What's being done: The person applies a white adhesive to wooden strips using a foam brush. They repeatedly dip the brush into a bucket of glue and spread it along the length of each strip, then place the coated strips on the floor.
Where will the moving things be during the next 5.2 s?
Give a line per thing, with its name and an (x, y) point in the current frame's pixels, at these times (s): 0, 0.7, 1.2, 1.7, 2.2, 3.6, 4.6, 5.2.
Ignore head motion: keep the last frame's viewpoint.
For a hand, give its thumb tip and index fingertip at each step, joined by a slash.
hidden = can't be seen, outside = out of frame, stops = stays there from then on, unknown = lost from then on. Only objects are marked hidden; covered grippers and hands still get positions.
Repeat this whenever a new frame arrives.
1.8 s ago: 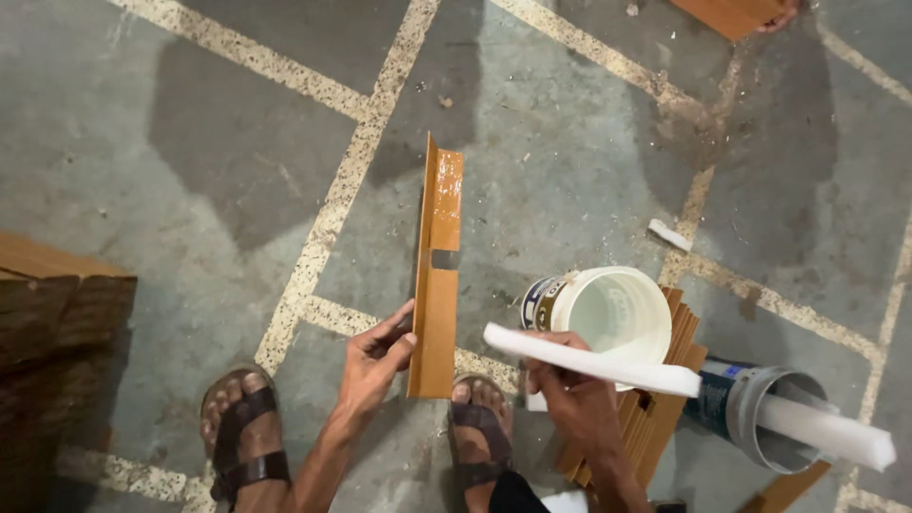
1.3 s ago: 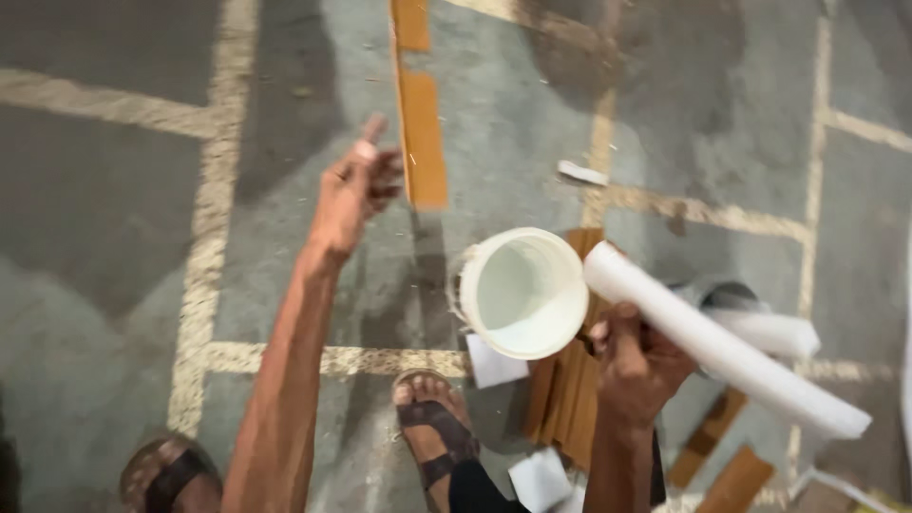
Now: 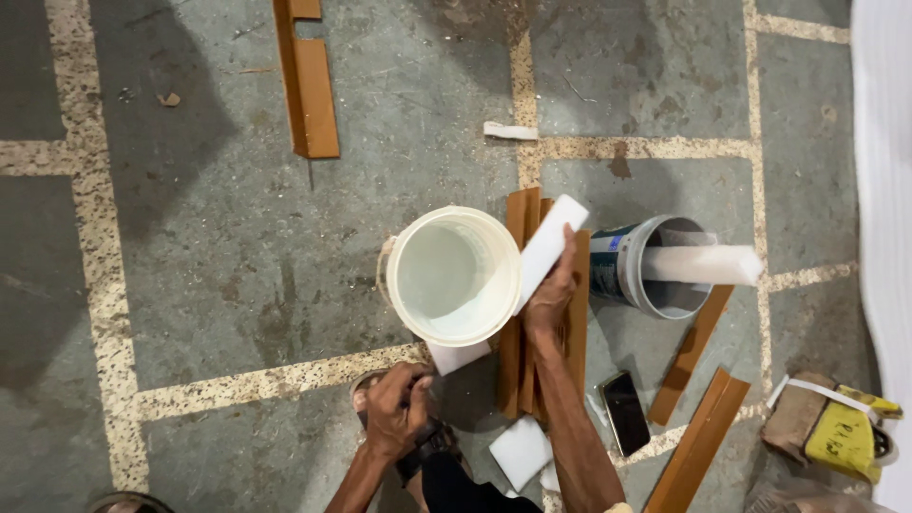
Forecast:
white foam strip brush: (546, 249) (509, 265) (460, 285) (448, 302) (490, 299) (523, 305) (542, 329) (559, 315)
notched brown angle strip: hidden (703, 297) (325, 266) (264, 294) (239, 296) stops
notched brown angle strip: hidden hidden hidden hidden (261, 378) (270, 468) stops
notched brown angle strip: hidden (535, 307) (509, 304) stops
left hand: (425, 374)/(427, 372) (519, 435)/(430, 335) (314, 407)/(260, 354) (248, 393)/(211, 379) (212, 472)/(206, 436) (316, 366)/(263, 348) (247, 395)/(175, 401) (189, 439)/(92, 456)
right hand: (533, 251)/(575, 227) (562, 312)/(622, 238) (401, 286)/(493, 203) (401, 278)/(457, 224) (448, 269)/(498, 226) (495, 281)/(538, 242) (502, 303)/(544, 260) (530, 292)/(564, 259)

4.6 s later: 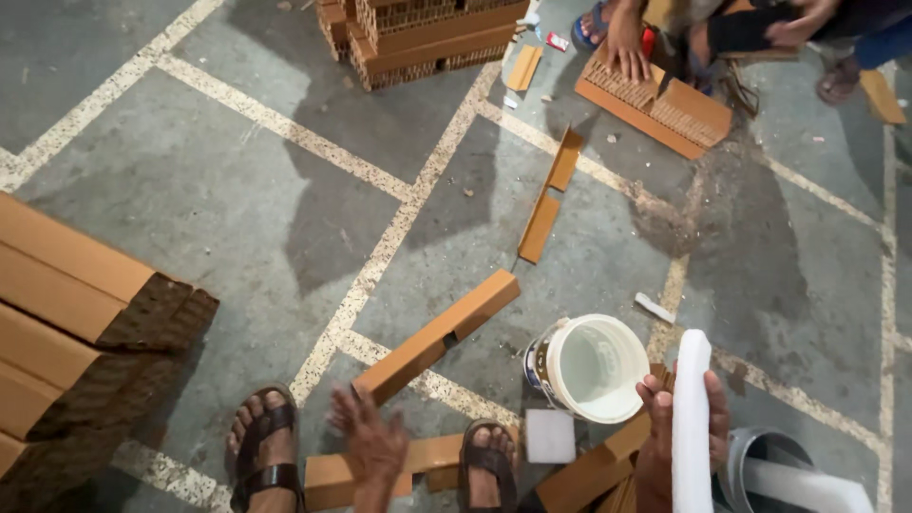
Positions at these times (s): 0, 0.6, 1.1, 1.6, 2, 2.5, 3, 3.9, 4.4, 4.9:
white foam strip brush: (691, 427) (696, 450) (694, 432) (666, 371) (650, 338) (620, 332) (679, 321) (681, 276) (680, 251) (675, 234)
notched brown angle strip: (399, 467) (399, 467) (399, 467) (414, 448) (466, 293) (504, 222) (462, 251) (554, 317) (555, 326) (552, 328)
left hand: (401, 407)/(363, 381) (355, 412)/(312, 381) (356, 414)/(316, 385) (342, 429)/(304, 434) (332, 271)/(323, 265) (458, 294)/(409, 249) (440, 308)/(410, 300) (495, 391)/(515, 344) (486, 405)/(501, 355) (486, 411)/(500, 356)
right hand: (663, 394)/(707, 374) (675, 418)/(712, 405) (672, 409)/(679, 386) (636, 370)/(646, 371) (631, 340)/(637, 330) (606, 334)/(607, 323) (666, 332)/(666, 346) (647, 273)/(655, 259) (654, 248)/(664, 232) (636, 240)/(635, 231)

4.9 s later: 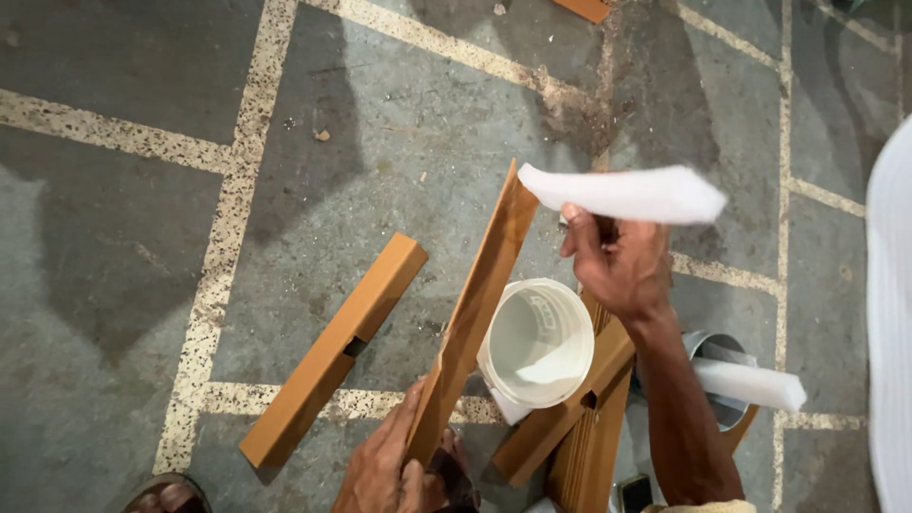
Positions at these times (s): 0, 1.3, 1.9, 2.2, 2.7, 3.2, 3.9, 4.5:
white foam strip brush: (621, 194) (514, 347) (579, 166) (598, 235) (561, 245) (506, 268) (610, 311) (609, 294)
notched brown angle strip: (336, 349) (336, 349) (336, 349) (336, 349) (336, 349) (336, 349) (235, 271) (237, 278)
notched brown angle strip: (469, 316) (454, 295) (455, 307) (459, 309) (456, 314) (446, 298) (381, 283) (418, 335)
left hand: (408, 453)/(411, 380) (393, 452)/(391, 368) (391, 459)/(399, 375) (393, 457)/(397, 375) (392, 456)/(395, 375) (394, 440)/(398, 367) (356, 389)/(366, 355) (379, 419)/(440, 404)
right hand: (568, 207)/(565, 189) (481, 353)/(469, 349) (530, 188)/(524, 198) (540, 261)/(530, 267) (519, 266)/(504, 269) (485, 289)/(482, 292) (569, 328)/(575, 312) (583, 322)/(587, 318)

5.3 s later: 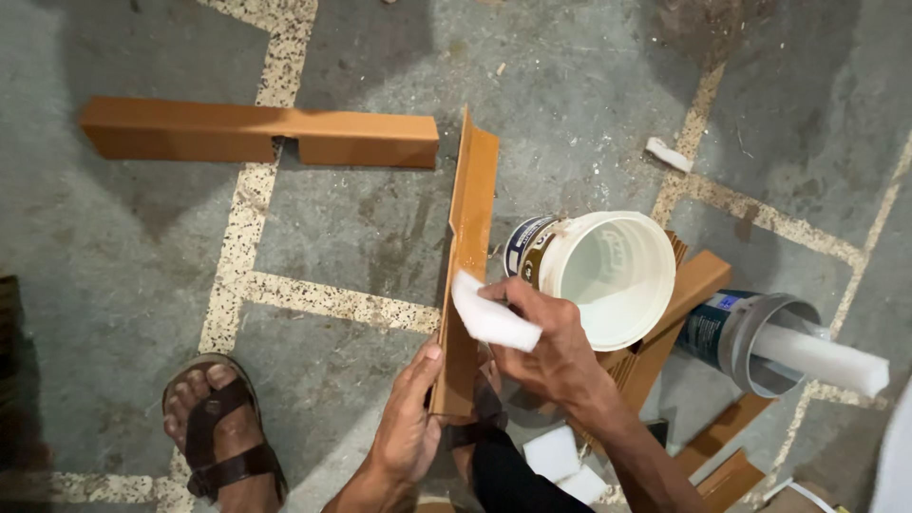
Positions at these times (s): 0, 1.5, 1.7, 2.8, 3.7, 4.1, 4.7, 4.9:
white foam strip brush: (493, 316) (512, 159) (553, 81) (478, 239) (525, 316) (549, 398) (508, 329) (511, 406)
notched brown angle strip: (466, 264) (437, 274) (437, 270) (434, 273) (438, 260) stops
left hand: (432, 350)/(465, 330) (386, 348)/(420, 328) (385, 351)/(418, 327) (395, 354)/(432, 346) (409, 346)/(432, 320) (410, 344)/(427, 317) (405, 343)/(418, 313) (408, 342)/(418, 312)
right hand: (494, 325)/(487, 293) (505, 202)/(496, 198) (524, 138)/(525, 132) (467, 291)/(465, 288) (494, 319)/(483, 314) (507, 403)/(492, 396) (482, 337)/(479, 333) (476, 410)/(470, 408)

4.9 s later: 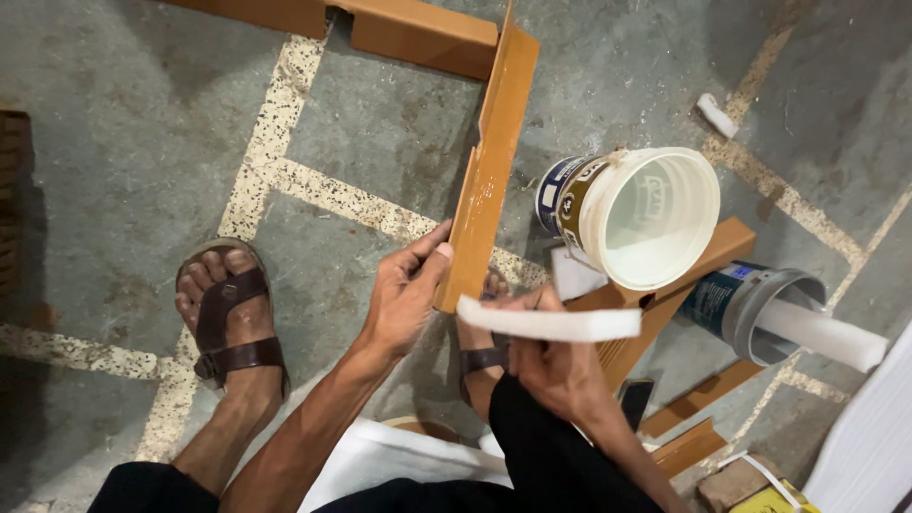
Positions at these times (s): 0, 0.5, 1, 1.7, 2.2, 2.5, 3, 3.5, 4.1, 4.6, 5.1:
white foam strip brush: (549, 323) (686, 109) outside (549, 142) (577, 79) (795, 209) (696, 188) (737, 214) (777, 243) (754, 244) (713, 238)
notched brown angle strip: (487, 164) (488, 173) (485, 164) (478, 161) (478, 164) (468, 179) (412, 138) (430, 98) (596, 37) (625, 50) (596, 42)
left hand: (446, 251)/(455, 225) (432, 253)/(444, 225) (416, 238)/(431, 215) (410, 229)/(430, 210) (404, 232)/(422, 212) (394, 235)/(411, 209) (183, 178)/(287, 119) (344, 128)/(320, 80) (585, 93)/outside (608, 75)/outside (580, 54)/outside
right hand: (511, 324)/(507, 321) (627, 135)/(619, 135) (595, 7)/(598, 6) (526, 187)/(520, 184) (543, 134)/(541, 137) (690, 215)/(700, 208) (646, 192)/(657, 171) (708, 225)/(698, 228) (754, 266)/(739, 251) (679, 150)/(757, 116) (629, 174)/(659, 160)

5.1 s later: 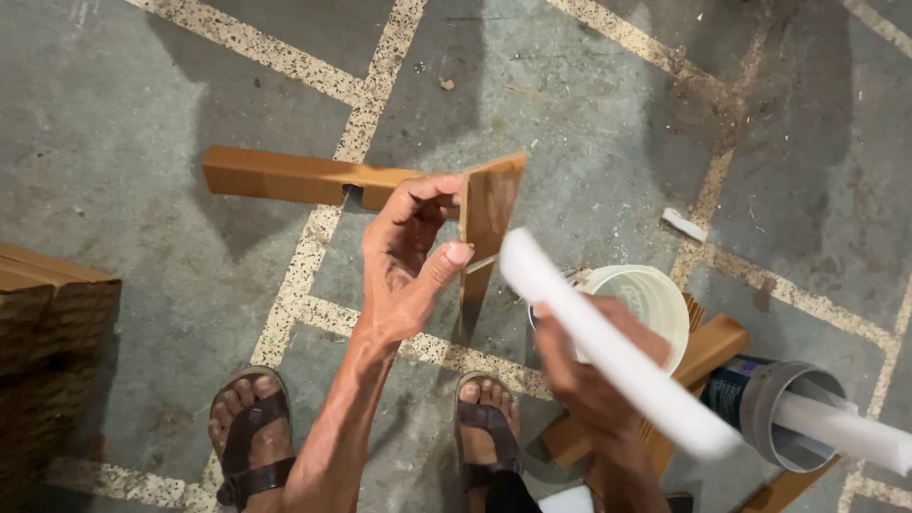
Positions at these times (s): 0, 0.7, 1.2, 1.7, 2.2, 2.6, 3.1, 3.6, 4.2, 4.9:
white foam strip brush: (613, 346) (563, 323) (658, 274) (548, 146) (539, 135) (529, 137) (528, 147) (548, 132) (534, 144) (533, 159)
notched brown angle strip: (484, 235) (489, 223) (493, 251) (489, 288) (481, 290) (477, 287) (476, 289) stops
left hand: (471, 246)/(461, 182) (463, 265)/(478, 230) (466, 246)/(487, 264) (457, 310)/(469, 341) (452, 345)/(467, 358) (449, 342)/(460, 346) (444, 344)/(454, 343) (447, 343)/(457, 344) stops
right hand: (543, 305)/(561, 293) (515, 300)/(528, 296) (586, 262)/(600, 250) (531, 176)/(532, 168) (526, 163)/(525, 159) (521, 165)/(515, 158) (527, 168)/(517, 160) (535, 167)/(530, 159) (528, 176)/(522, 172) (525, 198)/(528, 196)

